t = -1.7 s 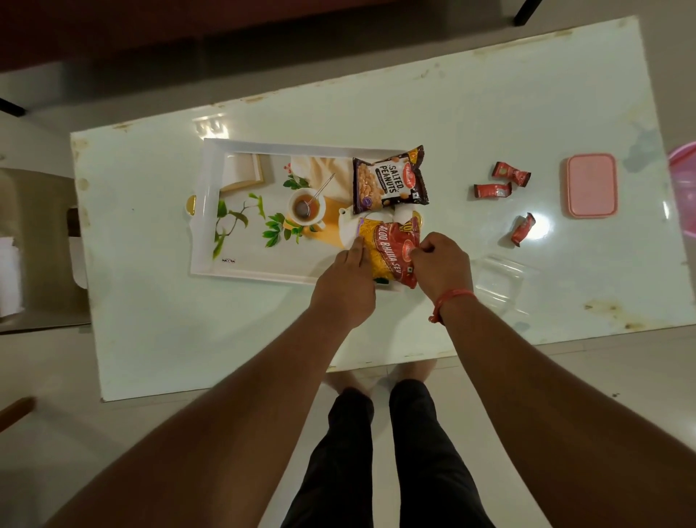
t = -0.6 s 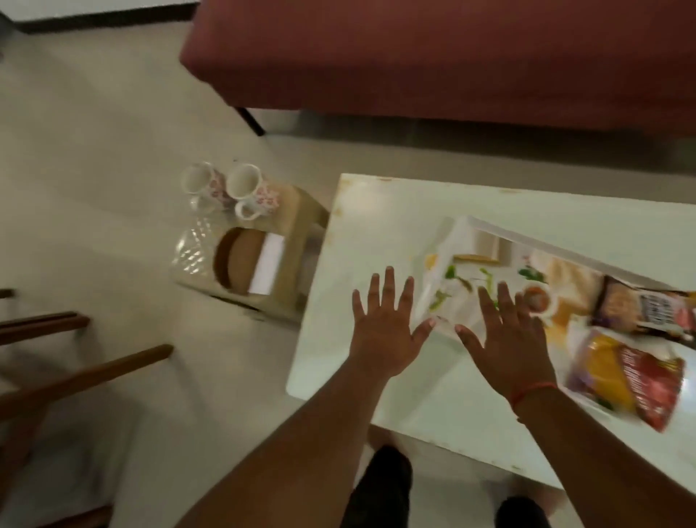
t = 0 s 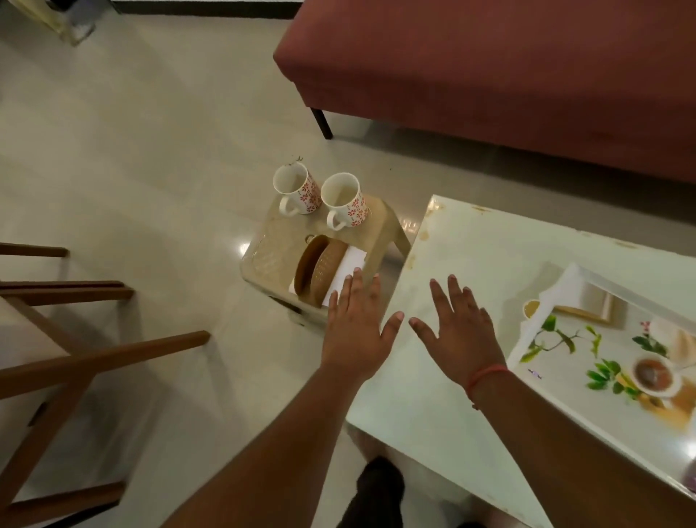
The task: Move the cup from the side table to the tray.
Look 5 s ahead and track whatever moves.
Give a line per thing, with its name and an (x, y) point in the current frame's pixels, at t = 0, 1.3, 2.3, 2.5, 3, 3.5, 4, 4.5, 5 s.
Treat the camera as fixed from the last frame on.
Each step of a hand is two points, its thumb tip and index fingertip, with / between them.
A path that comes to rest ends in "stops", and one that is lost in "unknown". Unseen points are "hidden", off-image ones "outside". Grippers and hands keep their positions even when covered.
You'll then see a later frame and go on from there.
white floral mug: (297, 188) (348, 173) (682, 353) (688, 356) (694, 347) (694, 347) (694, 347) (693, 344) outside
white floral mug: (344, 199) (371, 191) outside outside outside (683, 420) (686, 425) outside outside
left hand: (403, 309)/(377, 273) (341, 186)/(343, 148) (688, 378)/outside (689, 385)/outside outside (638, 389)/(634, 393) (639, 385)/(635, 389) (647, 335)/(651, 328) (663, 336)/(663, 330)
right hand: (415, 317)/(436, 280) (377, 213)/(364, 173) (673, 447)/outside (683, 453)/outside (664, 439)/outside (628, 419)/outside (646, 419)/outside outside outside

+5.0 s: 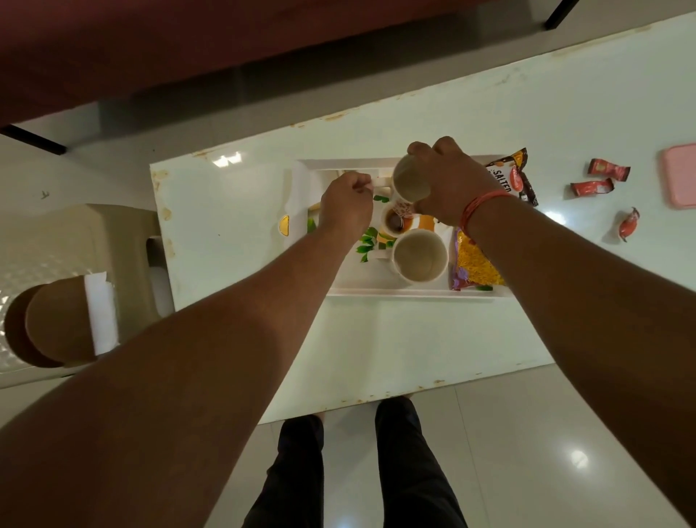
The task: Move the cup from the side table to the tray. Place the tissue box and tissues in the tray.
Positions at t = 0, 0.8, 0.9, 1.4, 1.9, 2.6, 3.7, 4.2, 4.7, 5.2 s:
brown wooden tissue holder: (49, 321) (49, 321) (49, 321) (49, 321) (42, 318) (175, 265) (330, 216) stops
white paper tissues: (101, 312) (101, 312) (101, 312) (101, 312) (101, 312) (101, 312) (101, 312) (101, 312) (86, 312) (103, 298)
left hand: (367, 187)/(370, 181) (267, 209)/(248, 172) (226, 219)/(199, 178) outside outside/(13, 307) (107, 248)/(143, 247) (291, 186)/(319, 192) (193, 206)/(213, 204) (36, 326)/(30, 309) (64, 340)/(62, 322)
right hand: (417, 210)/(411, 151) (295, 220)/(304, 170) (255, 233)/(264, 182) (28, 318)/(52, 273) (10, 358)/(30, 314) (149, 304)/(152, 257) (303, 240)/(334, 198) (252, 227)/(264, 175) (96, 307)/(115, 271) (91, 309)/(122, 293)

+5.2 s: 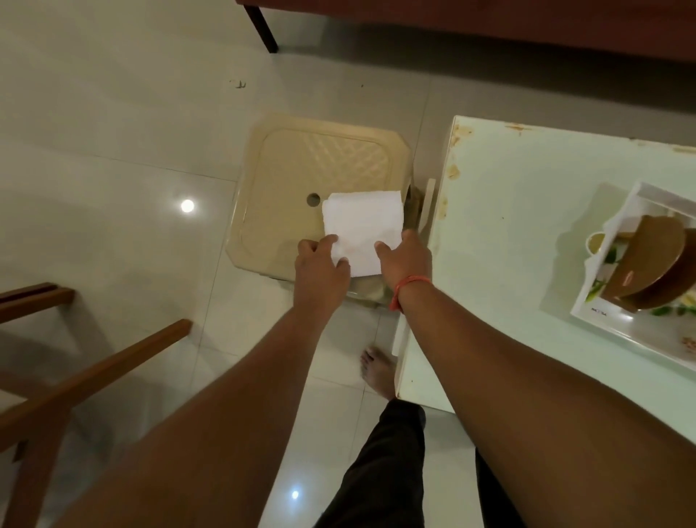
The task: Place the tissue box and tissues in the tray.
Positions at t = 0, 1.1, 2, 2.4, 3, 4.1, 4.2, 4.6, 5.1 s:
white paper tissues: (363, 229) (580, 277) (634, 273) (608, 273) (668, 282) (658, 279) (653, 281) (674, 274) (674, 274)
left hand: (341, 258)/(334, 237) (541, 255)/(540, 265) (610, 283)/(634, 289) (605, 274)/(605, 281) (682, 258)/(668, 253) outside outside (643, 229)/(619, 213) (620, 249)/(594, 230)
right hand: (379, 240)/(398, 235) (610, 291)/(610, 268) (638, 302)/(630, 276) (624, 320)/(616, 284) (656, 316)/(638, 309) (639, 298)/(636, 299) (635, 297)/(627, 298) (662, 323)/(640, 322) outside

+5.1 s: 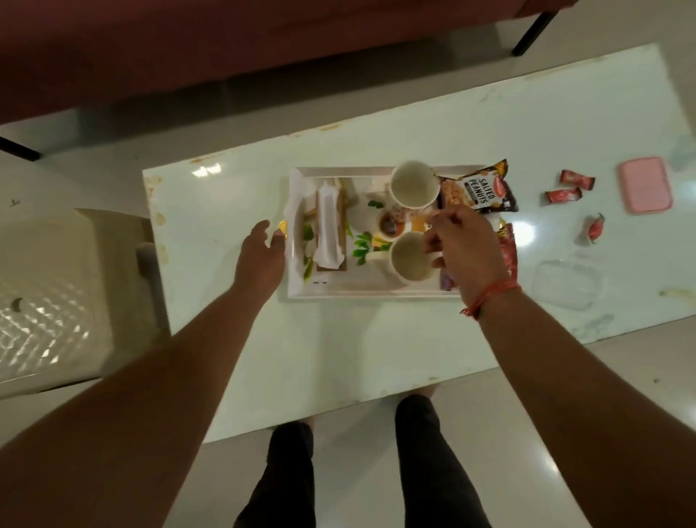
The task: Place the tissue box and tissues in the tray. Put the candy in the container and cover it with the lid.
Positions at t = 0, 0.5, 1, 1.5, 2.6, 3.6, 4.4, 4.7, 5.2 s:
red wrapped candy: (577, 180) (577, 180) (577, 180) (577, 180) (577, 180) (577, 180) (577, 180) (573, 186) (629, 222)
red wrapped candy: (563, 195) (563, 195) (563, 195) (563, 195) hidden (577, 200) (608, 246) (622, 266) (622, 266)
red wrapped candy: (596, 228) (596, 228) (596, 228) (596, 228) (596, 228) (688, 204) outside stops
left hand: (277, 232)/(268, 222) (285, 204)/(283, 216) (277, 210)/(291, 234) (274, 214)/(290, 235) (491, 203)/(482, 166) (568, 203)/(561, 191) (603, 279)/(597, 266) (604, 281)/(594, 252) (592, 239)/(582, 222)
right hand: (436, 216)/(429, 222) (524, 184)/(497, 217) (521, 158)/(494, 198) (510, 145)/(489, 185) (545, 197)/(555, 182) (624, 219)/(622, 212) (613, 193)/(612, 168) (593, 202)/(586, 181) (621, 226)/(616, 223)

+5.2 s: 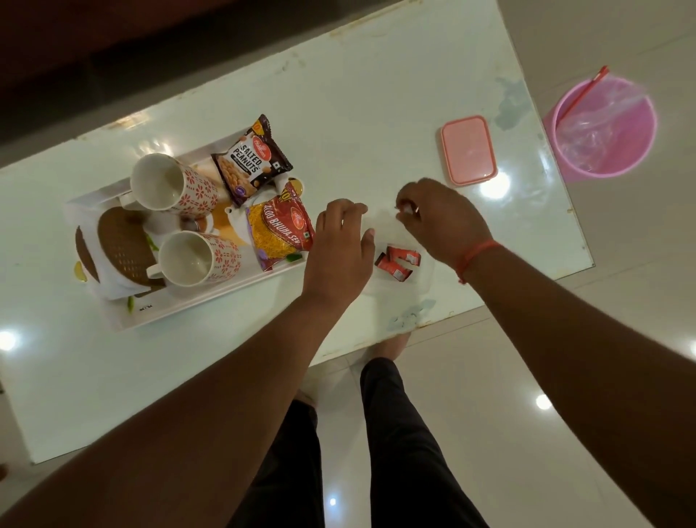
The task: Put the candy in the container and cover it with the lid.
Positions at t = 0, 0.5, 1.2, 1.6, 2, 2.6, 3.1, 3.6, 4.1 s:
red wrapped candy: (407, 206) (404, 281) (404, 281) hidden hidden hidden hidden hidden hidden
clear plastic container: (391, 265) (391, 265) (391, 265) (395, 268) (398, 272) (398, 271) (401, 254) (364, 173) (364, 172)
pink plastic lid: (469, 150) (465, 146) (412, 212) (402, 261) (399, 267) (399, 267) (402, 249) (363, 167) (362, 166)
left hand: (369, 229)/(362, 210) (368, 220)/(363, 206) (362, 198)/(367, 179) (362, 248)/(363, 240) (363, 252)/(364, 248) (367, 270)/(374, 220) (370, 248)/(369, 235) (341, 171)/(331, 144) (339, 171)/(332, 149)
right hand: (401, 211)/(402, 206) (444, 175)/(478, 143) (432, 206)/(417, 208) (435, 262)/(429, 253) (436, 270)/(428, 274) (427, 277)/(435, 238) (433, 228)/(441, 194) (385, 163)/(377, 132) (382, 161)/(377, 126)

